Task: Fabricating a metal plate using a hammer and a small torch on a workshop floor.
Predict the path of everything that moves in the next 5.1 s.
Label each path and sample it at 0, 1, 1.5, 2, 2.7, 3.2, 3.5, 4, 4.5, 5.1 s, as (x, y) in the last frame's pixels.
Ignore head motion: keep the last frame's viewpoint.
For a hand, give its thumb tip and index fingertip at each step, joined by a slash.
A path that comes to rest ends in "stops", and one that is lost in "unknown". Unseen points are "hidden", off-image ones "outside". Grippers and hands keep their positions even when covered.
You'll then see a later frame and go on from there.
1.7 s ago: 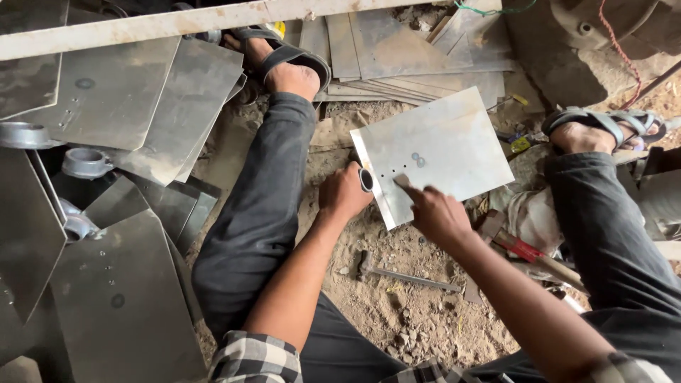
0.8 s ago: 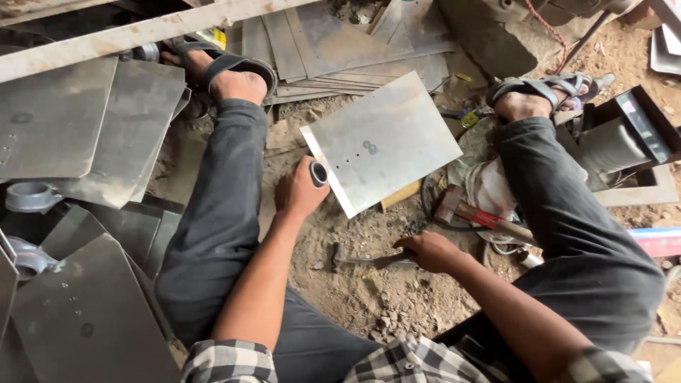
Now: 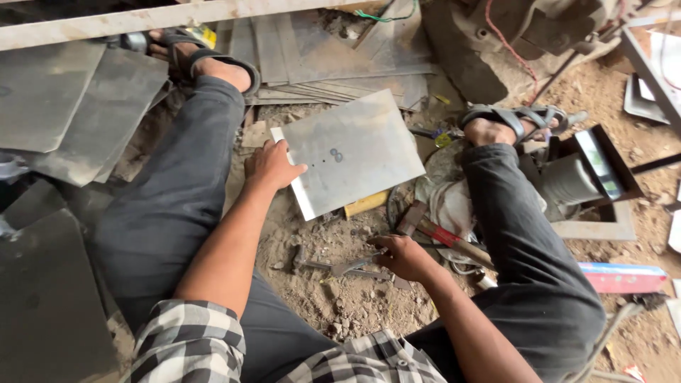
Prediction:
drilled metal plate with ring bracket: (348, 153) (355, 143) (353, 141) (355, 143) (361, 147) (363, 151) (362, 152) (365, 153) (376, 119) (372, 100)
left hand: (305, 169)/(286, 148) (303, 174)/(287, 147) (299, 170)/(287, 154) (302, 170)/(292, 151) (312, 175)/(297, 155) (312, 177)/(301, 158) (310, 175)/(299, 161) (316, 171)/(309, 152) (301, 162)/(300, 165) (292, 158)/(300, 162)
right hand: (375, 260)/(370, 239) (400, 215)/(393, 211) (392, 223)/(395, 224) (390, 231)/(388, 226) (379, 224)/(381, 224) (379, 224)/(376, 221) (375, 221)/(373, 219) (373, 227)/(376, 226) (368, 193)/(366, 188) (348, 144)/(348, 144)

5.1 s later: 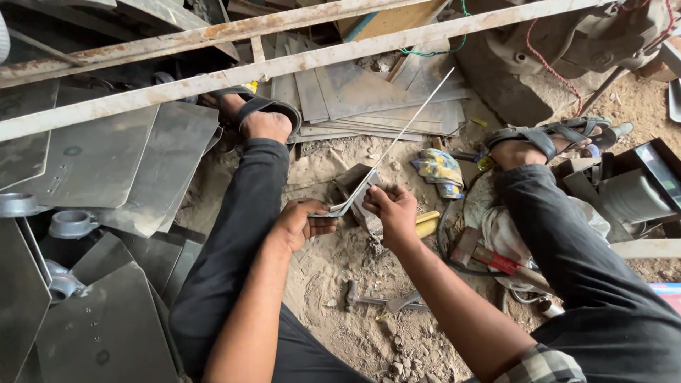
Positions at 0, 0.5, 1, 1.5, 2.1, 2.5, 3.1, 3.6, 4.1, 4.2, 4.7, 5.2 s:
drilled metal plate with ring bracket: (394, 144) (396, 146) (392, 152) (389, 178) (390, 176) (386, 180) (383, 180) (383, 181) (381, 182) stops
left hand: (321, 206)/(329, 209) (323, 207)/(329, 211) (325, 211)/(330, 214) (336, 215)/(330, 211) (336, 210)/(329, 201) (337, 208)/(326, 199) (333, 213)/(323, 199) stops
right hand: (374, 188)/(374, 187) (369, 189)/(369, 184) (386, 188)/(372, 191) (423, 188)/(372, 181) (403, 197)/(370, 205) (419, 221)/(414, 240) (408, 258)/(406, 256) (421, 258)/(421, 256) (426, 255)/(421, 247) (417, 251)/(414, 255) (369, 188)/(372, 186) (371, 195)/(371, 193)

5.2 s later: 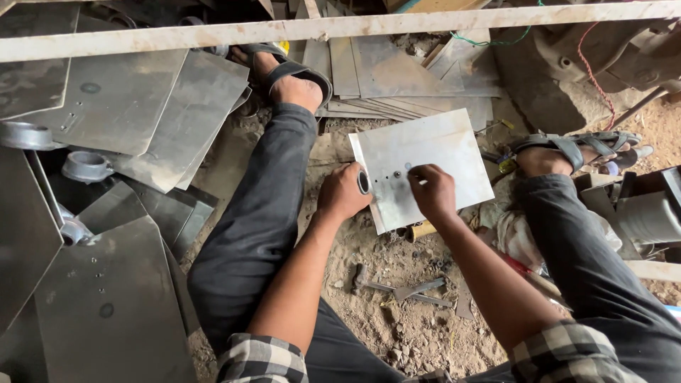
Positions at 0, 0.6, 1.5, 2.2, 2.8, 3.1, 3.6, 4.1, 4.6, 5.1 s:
drilled metal plate with ring bracket: (421, 169) (422, 168) (426, 166) (433, 162) (433, 161) (426, 168) (425, 168) (423, 166) stops
cloth-wrapped welding torch: hidden hidden hidden hidden (507, 157) (491, 198) (476, 237) (502, 263) (473, 224) (435, 210)
right hand: (408, 177)/(407, 175) (409, 185)/(409, 163) (488, 251)/(494, 245) (478, 176)/(479, 160) (480, 168)/(499, 153) (494, 208)/(508, 182) (468, 260)/(498, 225) (507, 276)/(484, 257) (443, 246)/(451, 233) (424, 231)/(435, 214)

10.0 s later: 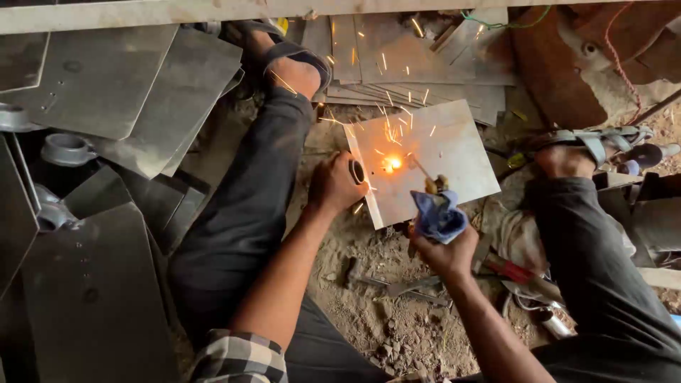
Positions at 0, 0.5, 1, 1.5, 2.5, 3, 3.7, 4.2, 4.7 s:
drilled metal plate with ring bracket: (421, 163) (423, 161) (423, 163) (424, 162) (424, 161) (424, 162) (429, 159) (437, 155) (435, 160)
cloth-wrapped welding torch: (437, 215) (431, 209) (428, 209) (433, 209) (427, 208) (441, 213) (550, 129) (552, 127) (528, 159)
right hand: (418, 225)/(432, 213) (409, 229)/(429, 215) (409, 228)/(429, 213) (418, 230)/(437, 212) (408, 228)/(428, 214) (421, 228)/(436, 207) (520, 146)/(531, 146) (534, 140)/(530, 148) (475, 189)/(481, 175)

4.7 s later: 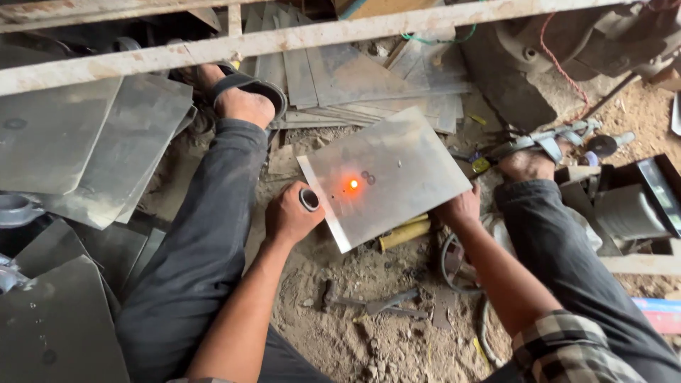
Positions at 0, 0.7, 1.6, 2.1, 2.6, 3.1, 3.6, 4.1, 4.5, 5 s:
drilled metal plate with ring bracket: (383, 178) (374, 180) (374, 182) (373, 180) (367, 182) (365, 188) (370, 181) (367, 186) stops
red-handled hammer: (482, 272) (482, 272) (474, 291) (469, 279) (468, 239) (445, 173) (400, 190) (371, 217) (477, 181) (456, 154)
cloth-wrapped welding torch: (470, 165) (427, 229) stops
right hand: (435, 197)/(439, 182) (417, 303)/(421, 301) (472, 296)/(476, 296) (472, 309)/(472, 303) (449, 276)/(458, 268) (408, 215)/(421, 206) (399, 234)/(409, 238) (376, 252)/(387, 248) (423, 206)/(425, 213) (435, 208)/(436, 207)

